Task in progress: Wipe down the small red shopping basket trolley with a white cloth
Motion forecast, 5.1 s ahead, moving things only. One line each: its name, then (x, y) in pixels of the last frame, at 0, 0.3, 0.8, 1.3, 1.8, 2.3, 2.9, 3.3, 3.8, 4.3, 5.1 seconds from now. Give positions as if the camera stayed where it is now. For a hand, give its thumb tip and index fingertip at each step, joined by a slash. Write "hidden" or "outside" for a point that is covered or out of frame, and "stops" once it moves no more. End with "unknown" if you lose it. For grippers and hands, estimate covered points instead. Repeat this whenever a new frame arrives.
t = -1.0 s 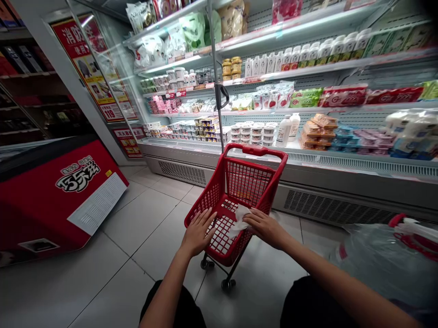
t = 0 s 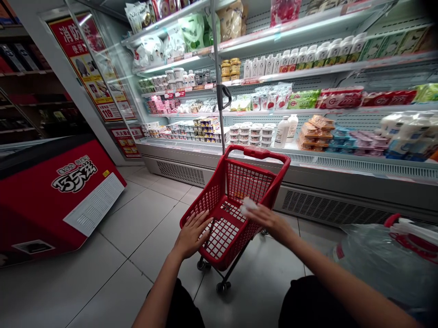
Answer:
white cloth: (248, 207) (261, 190) (256, 193) (253, 194) (271, 178) (268, 180) (247, 199) (262, 186) (273, 180) (247, 208) (237, 213)
left hand: (209, 231)/(215, 218) (209, 227)/(208, 210) (223, 243)/(229, 226) (220, 237)/(221, 217) (226, 238)/(226, 217) (221, 238)/(223, 219) (230, 239)/(228, 218) (236, 240)/(231, 217) (240, 241)/(233, 217) (250, 243)/(243, 218) (251, 243)/(244, 218)
right hand: (265, 218)/(246, 214) (268, 205)/(254, 195) (269, 207)/(253, 200) (268, 207)/(252, 199) (284, 195)/(268, 184) (284, 196)/(269, 186) (263, 212)/(248, 205) (274, 203)/(260, 192) (288, 197)/(272, 185) (260, 225)/(247, 215) (246, 233)/(234, 224)

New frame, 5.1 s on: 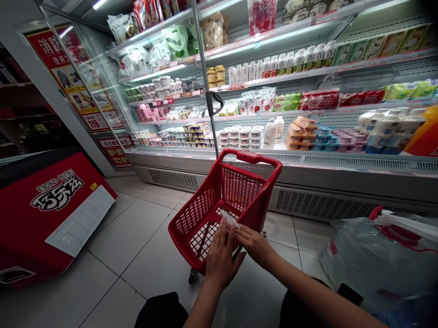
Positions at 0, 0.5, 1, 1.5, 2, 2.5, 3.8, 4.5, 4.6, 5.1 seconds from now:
small red shopping trolley: (224, 212) (226, 209) (228, 203) (220, 204) (215, 205) (218, 205) (217, 198) (222, 198) (223, 199) (227, 201)
white cloth: (229, 220) (277, 187) (253, 206) (243, 204) (223, 234) (235, 195) (233, 229) (256, 215) (259, 214) (250, 205)
left hand: (244, 249)/(235, 224) (220, 251)/(223, 231) (238, 243)/(237, 221) (234, 250)/(219, 220) (237, 254)/(221, 223) (204, 252)/(200, 225) (227, 252)/(230, 227) (244, 243)/(244, 215) (242, 241)/(245, 215) (227, 229)/(229, 206)
right hand: (238, 239)/(226, 231) (278, 201)/(273, 188) (256, 222)/(246, 211) (252, 217)/(244, 207) (227, 252)/(214, 243) (246, 207)/(232, 200) (243, 249)/(227, 237) (264, 237)/(253, 220) (268, 234)/(255, 218) (257, 223)/(246, 207)

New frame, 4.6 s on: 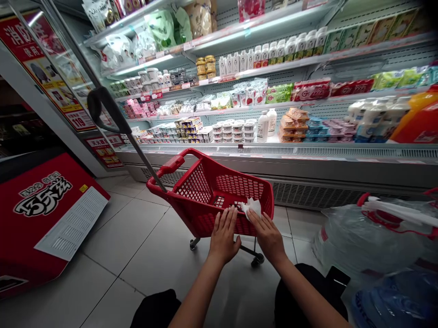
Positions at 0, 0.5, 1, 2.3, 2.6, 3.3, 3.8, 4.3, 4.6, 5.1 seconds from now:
white cloth: (251, 208) (243, 199) (254, 200) (227, 198) (225, 198) (238, 199) (274, 203) (242, 224) (253, 205) (242, 221)
left hand: (236, 235)/(238, 209) (220, 224)/(222, 201) (209, 222)/(212, 201) (212, 220)/(215, 198) (210, 221)/(214, 200) (211, 224)/(216, 204) (196, 217)/(200, 197) (229, 224)/(217, 207) (224, 223)/(208, 206) (224, 225)/(212, 206)
right hand: (260, 227)/(248, 212) (250, 216)/(238, 202) (268, 219)/(254, 204) (236, 215)/(223, 202) (234, 215)/(222, 203) (249, 217)/(236, 203) (285, 217)/(273, 206) (258, 238)/(242, 229) (266, 218)/(252, 207) (260, 233)/(244, 225)

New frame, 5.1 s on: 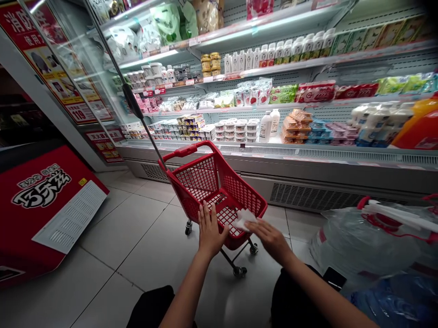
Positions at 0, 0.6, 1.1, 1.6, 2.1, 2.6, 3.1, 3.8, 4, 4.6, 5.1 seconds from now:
small red shopping trolley: (214, 194) (217, 197) (217, 195) (218, 196) (218, 197) (219, 195) (221, 195) (228, 196) stops
white cloth: (244, 220) (232, 235) (231, 218) (224, 233) (225, 206) (225, 202) (230, 200) (237, 196) (234, 201) stops
left hand: (225, 223)/(215, 203) (225, 229)/(219, 211) (223, 240)/(215, 217) (215, 234)/(208, 213) (202, 227)/(194, 210) (199, 224)/(191, 207) (205, 222)/(197, 206) (211, 230)/(206, 213) (211, 232)/(207, 215) (212, 232)/(208, 218) (211, 232)/(209, 221)
right hand: (262, 232)/(246, 224) (245, 246)/(231, 241) (246, 223)/(234, 223) (240, 245)/(226, 240) (237, 214)/(225, 210) (235, 211)/(224, 209) unknown

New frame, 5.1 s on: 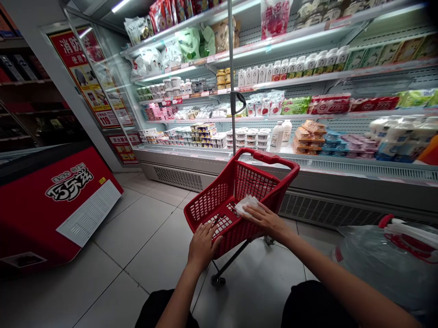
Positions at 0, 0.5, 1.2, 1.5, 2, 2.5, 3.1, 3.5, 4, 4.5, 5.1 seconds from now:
small red shopping trolley: (240, 202) (239, 202) (237, 203) (234, 206) (236, 204) (243, 201) (241, 202) (233, 203) (229, 198) (234, 194) (234, 196)
white cloth: (246, 206) (258, 195) (231, 220) (251, 203) (227, 229) (264, 195) (245, 227) (256, 197) (250, 226) (246, 226) (266, 224)
left hand: (221, 236)/(218, 225) (220, 237)/(219, 228) (223, 242)/(214, 219) (220, 245)/(209, 221) (226, 241)/(215, 221) (225, 243)/(224, 222) (229, 246)/(227, 226) (232, 247)/(229, 227) (228, 242)/(230, 224) (238, 245)/(240, 224) (248, 242)/(250, 220)
right hand: (258, 220)/(242, 212) (268, 208)/(254, 200) (236, 236)/(222, 226) (256, 217)/(242, 209) (231, 247)/(217, 238) (267, 209)/(254, 200) (250, 242)/(235, 235) (260, 211)/(247, 202) (261, 244)/(243, 233) (248, 247)/(237, 230) (270, 244)/(260, 225)

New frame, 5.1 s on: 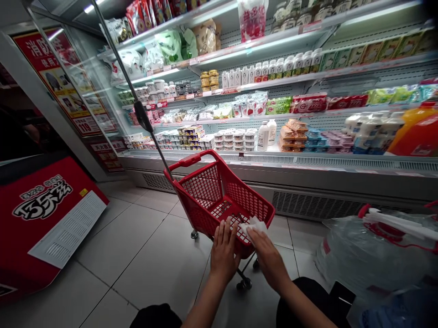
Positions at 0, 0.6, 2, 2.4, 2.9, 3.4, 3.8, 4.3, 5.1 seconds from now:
small red shopping trolley: (222, 200) (223, 203) (235, 209) (238, 210) (237, 209) (234, 202) (228, 210) (221, 219) (214, 212)
white cloth: (255, 227) (269, 223) (252, 216) (245, 216) (247, 218) (273, 222) (233, 252) (241, 265) (231, 235)
left hand: (237, 247)/(237, 224) (225, 233)/(230, 211) (216, 231)/(221, 210) (220, 231)/(224, 208) (216, 230)/(224, 208) (237, 231)/(233, 210) (226, 227)/(213, 210) (211, 229)/(204, 211) (219, 249)/(214, 226)
right hand: (259, 247)/(248, 229) (272, 235)/(263, 217) (262, 227)/(251, 213) (257, 226)/(246, 214) (260, 229)/(248, 215) (278, 236)/(266, 217) (246, 264)/(231, 244) (258, 267)/(240, 260) (237, 234)/(228, 234)

